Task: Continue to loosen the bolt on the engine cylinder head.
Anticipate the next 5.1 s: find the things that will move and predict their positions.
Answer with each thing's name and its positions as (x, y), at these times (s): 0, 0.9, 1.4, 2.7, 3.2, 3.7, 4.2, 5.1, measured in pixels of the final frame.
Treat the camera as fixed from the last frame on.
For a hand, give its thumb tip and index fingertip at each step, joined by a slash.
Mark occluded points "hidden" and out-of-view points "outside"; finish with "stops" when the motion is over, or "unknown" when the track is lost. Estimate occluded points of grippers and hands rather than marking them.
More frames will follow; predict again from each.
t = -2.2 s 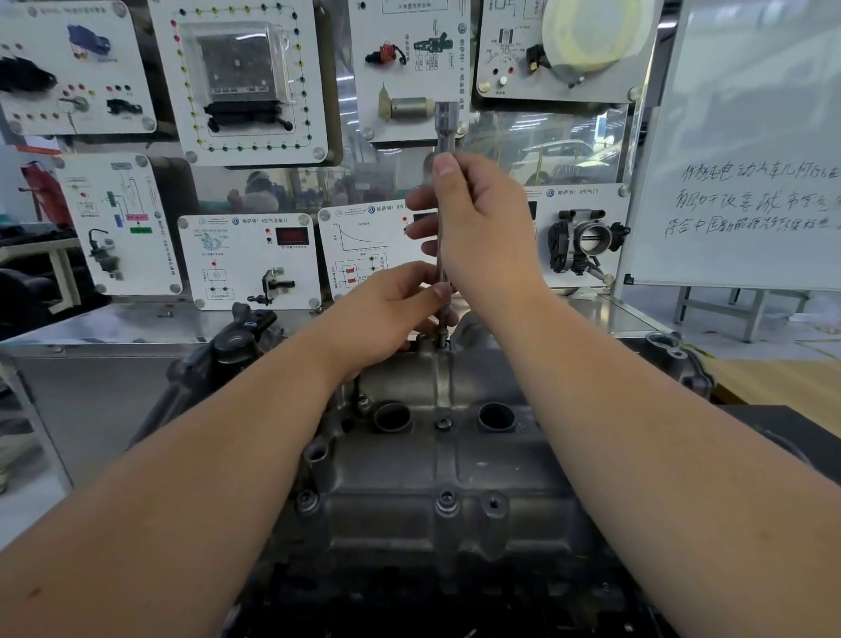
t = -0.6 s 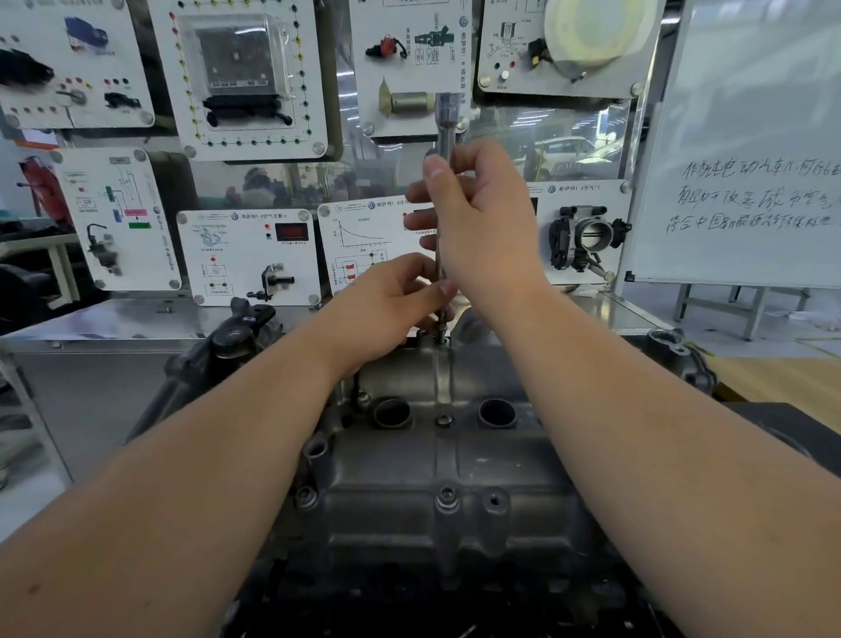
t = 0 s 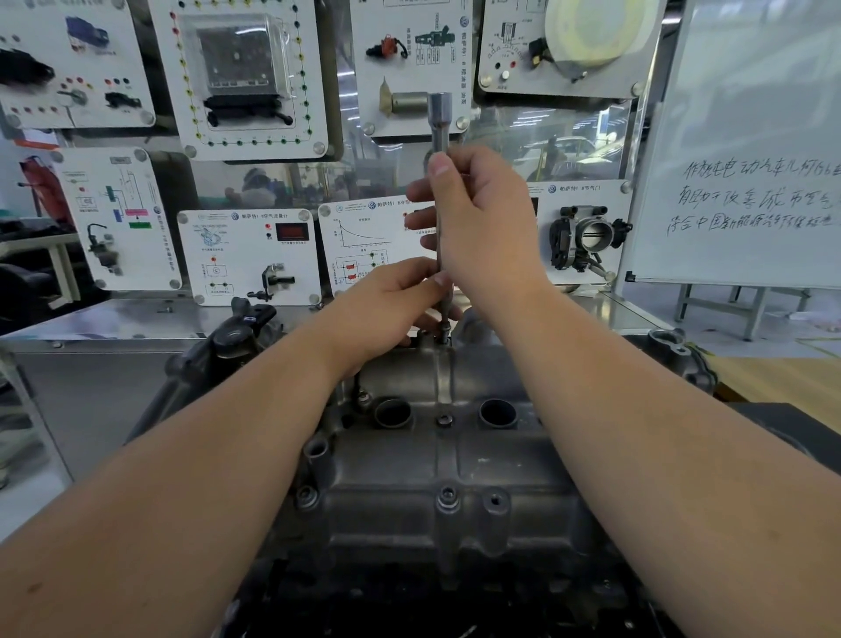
left hand: (445, 272)/(460, 287) (447, 277)/(455, 287) (450, 286)/(440, 291) (448, 285)/(455, 293) (451, 281)/(452, 290) stops

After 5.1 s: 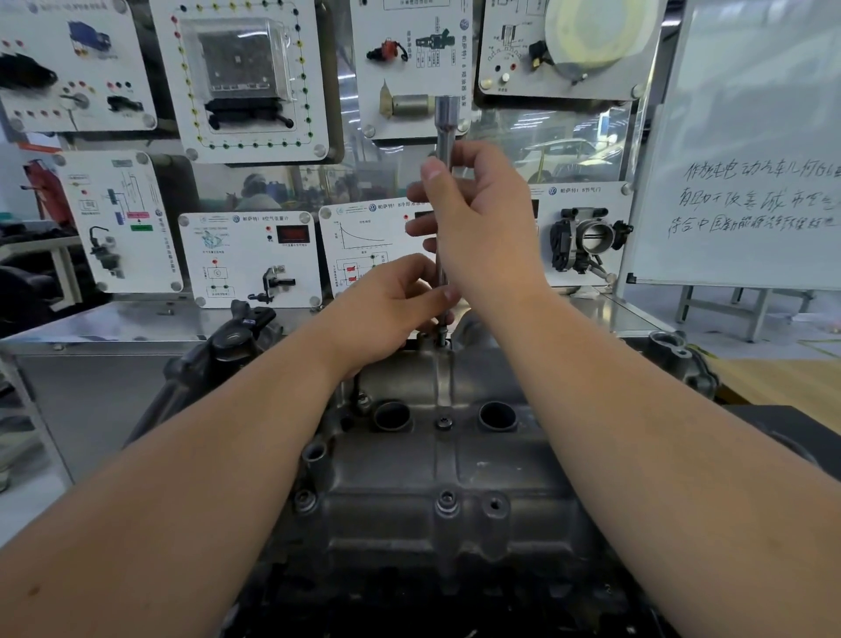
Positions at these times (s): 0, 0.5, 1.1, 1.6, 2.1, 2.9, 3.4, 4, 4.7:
right hand: (427, 161)/(431, 159) (430, 159)/(431, 164) (435, 161)/(420, 172) (434, 158)/(429, 166) (438, 158)/(433, 165) (425, 159)/(432, 157) (421, 164)/(424, 163) (429, 163)/(424, 173) (437, 161)/(420, 175)

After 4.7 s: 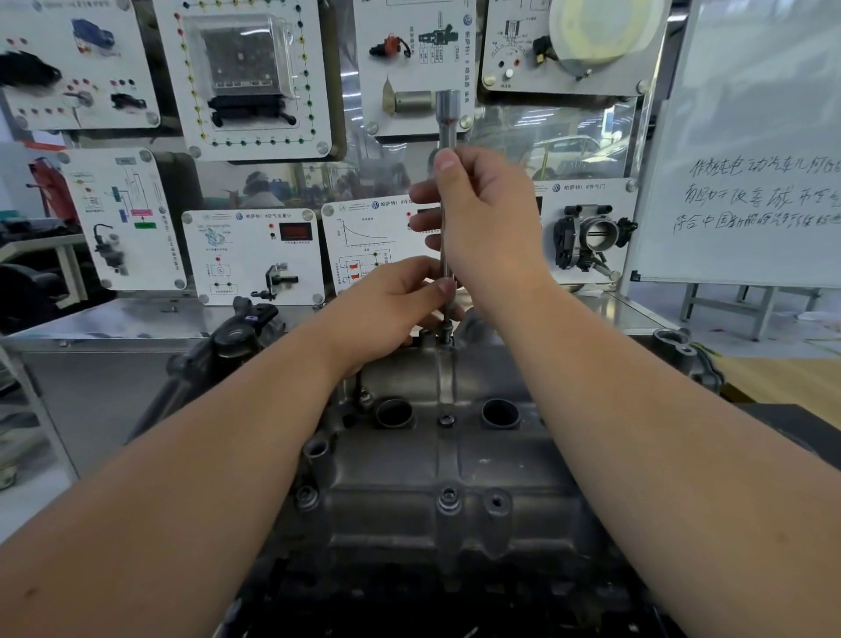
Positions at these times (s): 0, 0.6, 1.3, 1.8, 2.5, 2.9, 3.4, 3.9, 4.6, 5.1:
right hand: (440, 157)/(422, 171) (425, 153)/(430, 162) (435, 152)/(417, 173) (433, 157)/(420, 169) (427, 167)/(422, 173) (421, 164)/(418, 172) (426, 160)/(426, 166) (427, 158)/(425, 168) (431, 161)/(416, 175) (434, 163)/(416, 180)

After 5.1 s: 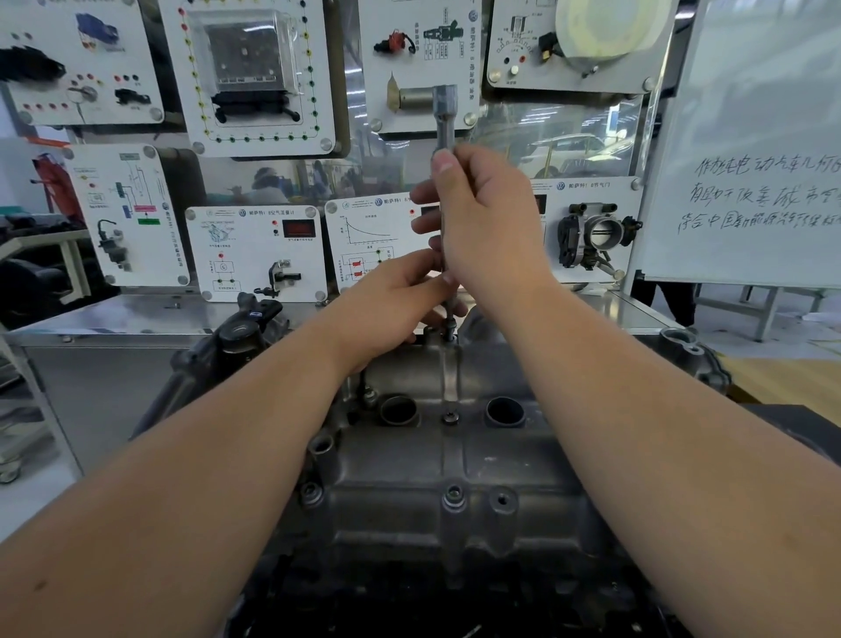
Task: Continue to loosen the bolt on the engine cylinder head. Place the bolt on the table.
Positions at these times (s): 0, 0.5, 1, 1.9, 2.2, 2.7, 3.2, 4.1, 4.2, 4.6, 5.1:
long chrome socket extension bar: (445, 205) (442, 206) (430, 208) (387, 211) (397, 217) (420, 224) outside hidden hidden hidden hidden
long steel bolt: (451, 334) (451, 333) (450, 333) (450, 336) (450, 337) (483, 265) outside hidden hidden hidden hidden
left hand: (454, 273)/(465, 283) (454, 274)/(466, 286) (451, 268)/(461, 286) (416, 249)/(420, 280) (424, 256)/(426, 286) (443, 269)/(441, 297) outside unknown
right hand: (440, 159)/(422, 176) (435, 162)/(414, 190) (423, 170)/(411, 178) (447, 299)/(453, 305) (430, 290)/(449, 296) (494, 248)/(499, 254) outside unknown

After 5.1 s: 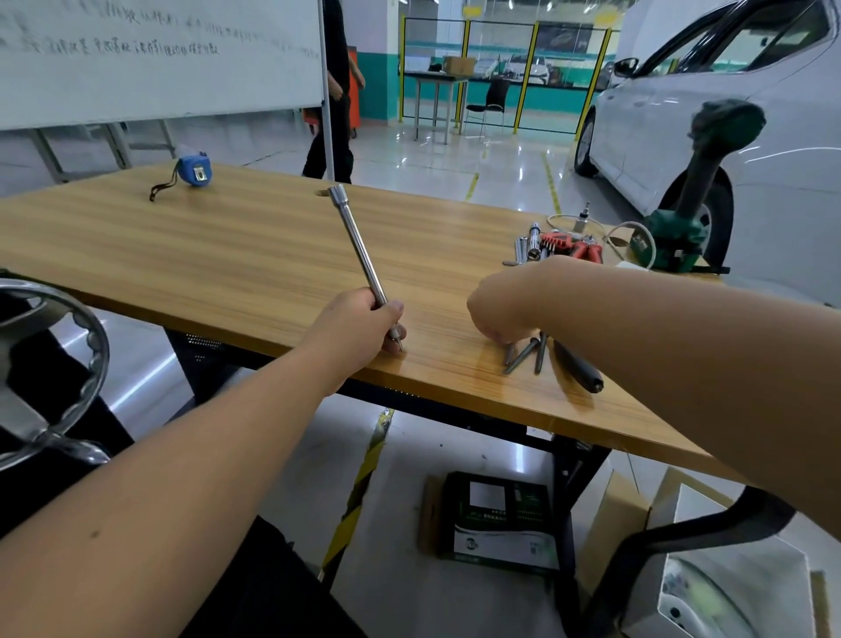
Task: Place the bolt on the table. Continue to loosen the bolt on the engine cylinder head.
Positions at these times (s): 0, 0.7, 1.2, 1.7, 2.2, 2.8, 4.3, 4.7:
long chrome socket extension bar: (367, 263) (222, 254) outside hidden hidden hidden hidden hidden
left hand: (396, 298)/(401, 315) (258, 291)/(264, 321) outside unknown
right hand: (506, 324)/(508, 332) (131, 154)/(161, 203) unknown

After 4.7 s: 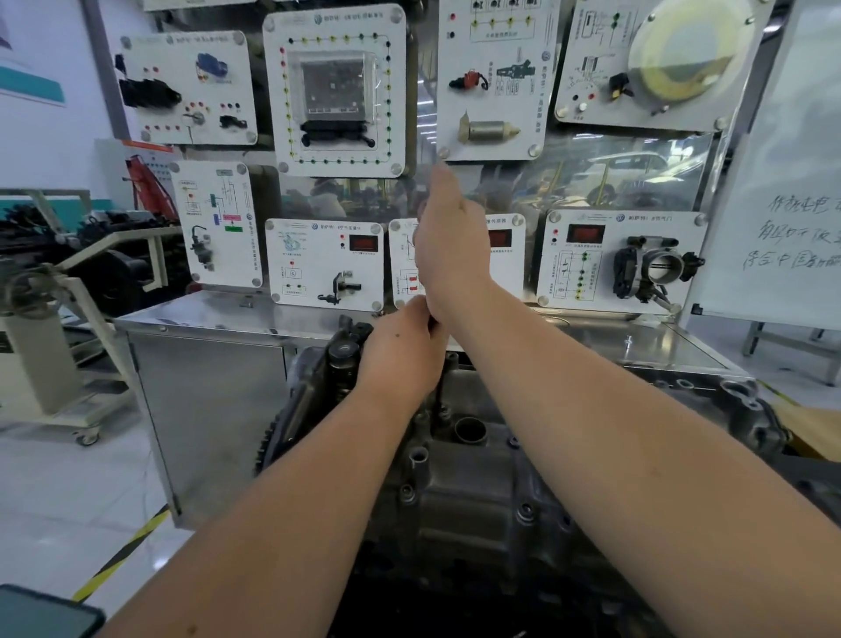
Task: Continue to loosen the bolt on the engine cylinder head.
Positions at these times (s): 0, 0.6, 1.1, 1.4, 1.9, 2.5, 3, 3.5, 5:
left hand: (431, 316)/(427, 334) (447, 308)/(438, 323) (446, 310)/(433, 325) (442, 311)/(437, 322) (440, 312)/(437, 323) (441, 307)/(438, 322) (438, 312)/(438, 320) (443, 305)/(438, 316) (447, 314)/(439, 310)
right hand: (433, 173)/(433, 236) (439, 206)/(426, 218) (428, 218)/(427, 222) (427, 216)/(423, 218) (431, 221)/(424, 234) (426, 217)/(425, 225) (426, 223)/(419, 229) (425, 221)/(428, 230) (420, 212)/(433, 218)

